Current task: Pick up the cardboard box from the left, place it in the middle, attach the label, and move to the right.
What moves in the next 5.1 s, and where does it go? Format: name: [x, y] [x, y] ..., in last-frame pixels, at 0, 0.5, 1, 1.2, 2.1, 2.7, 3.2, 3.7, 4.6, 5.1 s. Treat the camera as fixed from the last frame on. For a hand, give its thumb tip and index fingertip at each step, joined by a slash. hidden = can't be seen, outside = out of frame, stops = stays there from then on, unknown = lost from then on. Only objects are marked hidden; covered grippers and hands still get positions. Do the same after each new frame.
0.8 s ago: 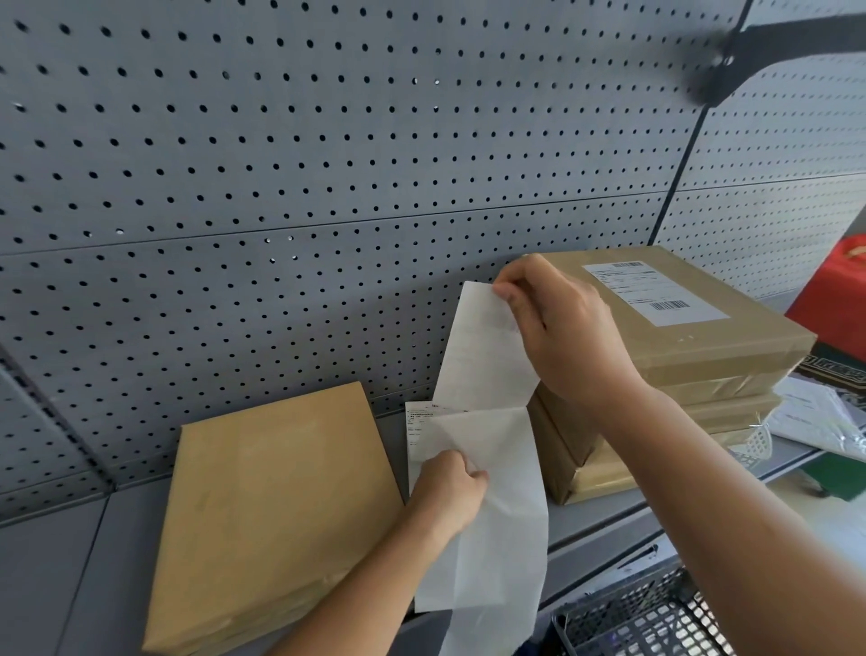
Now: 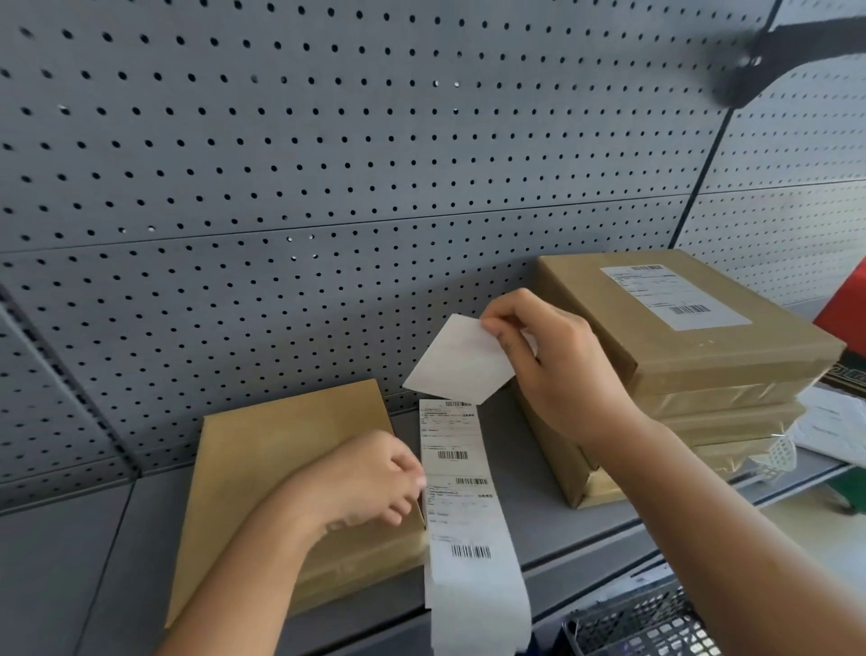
flat brown cardboard box: [291, 473] [291, 473] [291, 473] [291, 473] [291, 473] [291, 473] [291, 473] [291, 473] [291, 473] [302, 500]
white shipping label: [463, 360] [349, 401] [298, 446] [300, 457] [309, 478] [299, 479] [304, 476] stops
left hand: [426, 461]/[422, 476] [314, 409]/[333, 406] [248, 448]/[265, 451] [251, 463]/[260, 477] [269, 469]/[251, 444] [277, 459]/[273, 422] [277, 479]/[279, 435] [259, 493]/[254, 449] [220, 547]/[196, 493] [217, 490]/[229, 500]
right hand: [491, 322]/[488, 326] [344, 462]/[348, 437] [336, 428]/[326, 446] [332, 443]/[329, 447] [342, 453]/[346, 445] [298, 459]/[303, 423] [282, 482]/[286, 442] [332, 476]/[341, 434] [373, 515]/[393, 450] [362, 458]/[382, 456]

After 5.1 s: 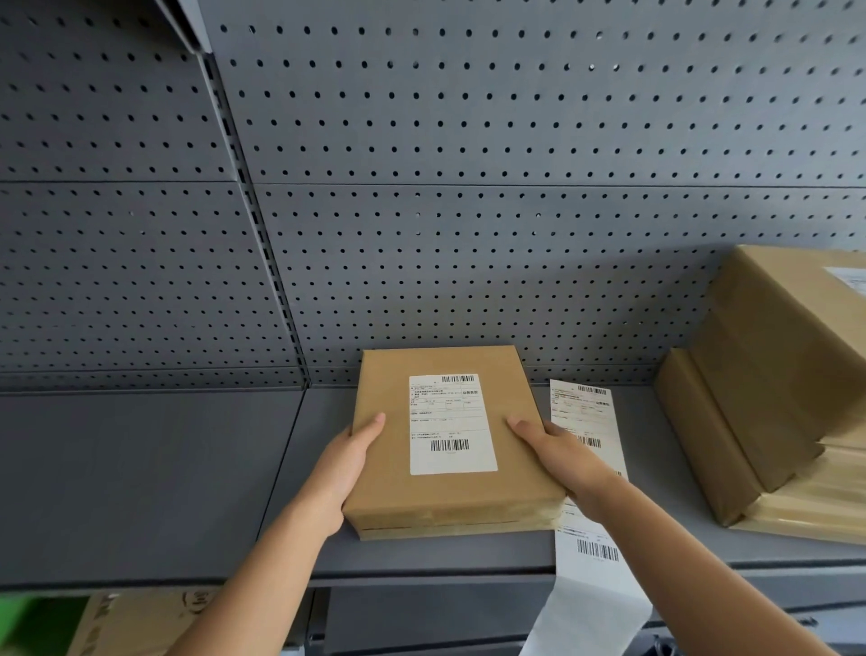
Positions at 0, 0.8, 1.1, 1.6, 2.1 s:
flat brown cardboard box: [452, 438] [596, 297] [828, 225] outside outside
white shipping label: [451, 423] [595, 270] [840, 172] outside outside
left hand: [385, 410]/[386, 423] [498, 262]/[509, 273] [714, 182]/[709, 192] outside outside/[819, 237]
right hand: [510, 415]/[520, 420] [725, 261]/[699, 276] outside outside outside

